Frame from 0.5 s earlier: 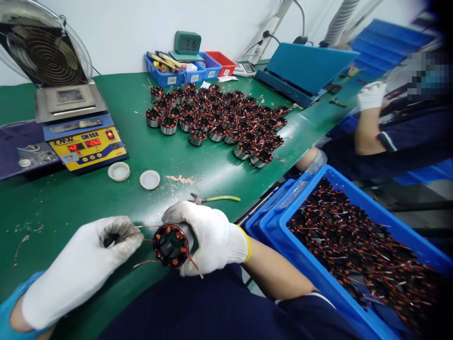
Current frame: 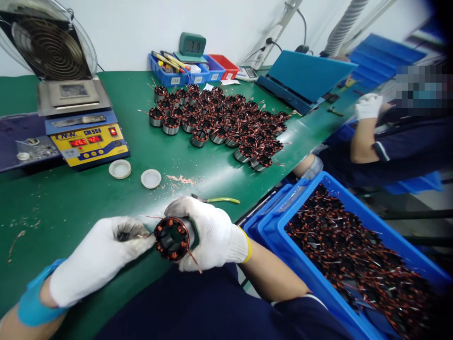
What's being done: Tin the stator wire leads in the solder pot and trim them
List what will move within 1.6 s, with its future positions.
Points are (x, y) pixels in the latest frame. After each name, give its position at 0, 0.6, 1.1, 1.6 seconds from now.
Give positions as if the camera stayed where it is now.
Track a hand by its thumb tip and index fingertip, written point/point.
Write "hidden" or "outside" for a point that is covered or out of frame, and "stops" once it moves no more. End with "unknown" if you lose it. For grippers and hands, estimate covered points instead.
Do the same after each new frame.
copper-wound stator: (174, 237) (169, 177) (166, 173) (162, 170)
left hand: (153, 237)/(139, 250) (155, 229)/(153, 231) stops
right hand: (179, 270)/(170, 221) (165, 194)/(165, 171) (160, 188)/(163, 169) (155, 184)/(161, 167)

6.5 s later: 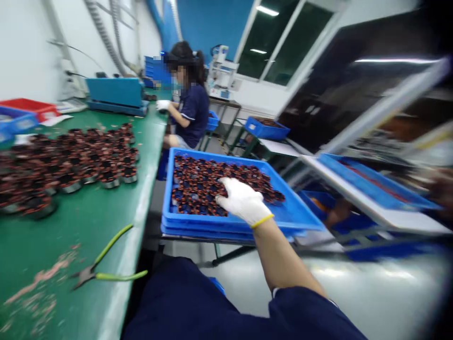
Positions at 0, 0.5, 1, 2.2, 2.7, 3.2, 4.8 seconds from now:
copper-wound stator: (38, 205) (29, 217) outside hidden hidden hidden hidden
right hand: (211, 198)/(210, 185) (25, 229)/(25, 216) outside unknown

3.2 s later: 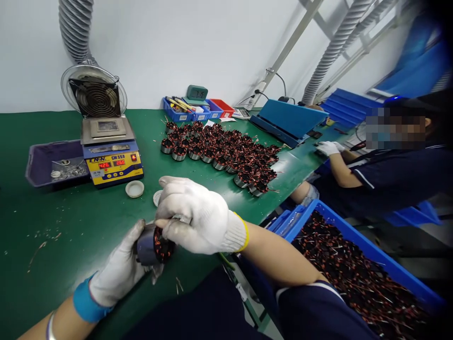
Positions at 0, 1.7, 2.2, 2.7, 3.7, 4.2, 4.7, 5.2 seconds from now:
copper-wound stator: (155, 246) (145, 251) (154, 246) (145, 233) (133, 257) (144, 229) (141, 235) (146, 224)
right hand: (156, 221)/(162, 230) (152, 237)/(155, 238) (152, 225)/(158, 234) (156, 228)/(158, 220) (131, 240)/(145, 235) (151, 230)/(158, 227) (149, 225)/(161, 233) (183, 235)/(184, 225)

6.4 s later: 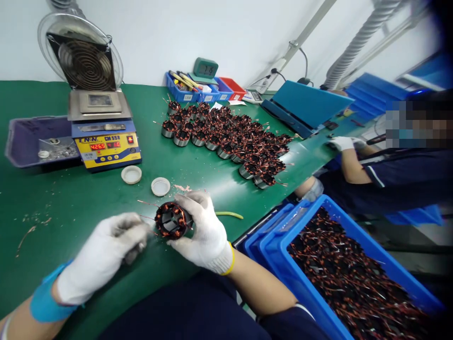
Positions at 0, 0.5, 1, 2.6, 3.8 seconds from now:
copper-wound stator: (173, 220) (175, 228) (178, 224) (169, 171) (94, 62)
left hand: (150, 223)/(137, 244) (142, 226)/(139, 227) (151, 227)/(142, 220) (154, 221)/(154, 218) (154, 220)/(157, 219)
right hand: (171, 233)/(174, 198) (176, 236)/(177, 204) (178, 232)/(179, 201) (165, 169)/(168, 168) (106, 83)/(101, 75)

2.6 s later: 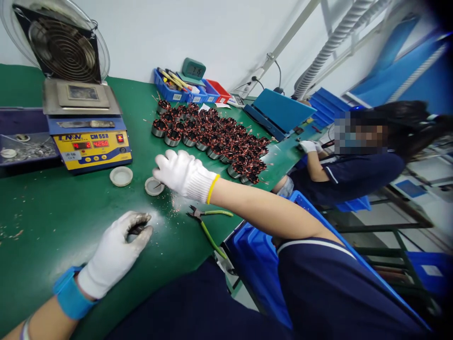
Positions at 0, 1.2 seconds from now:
copper-wound stator: (164, 173) (78, 49)
right hand: (160, 171)/(162, 170) (93, 74)/(86, 64)

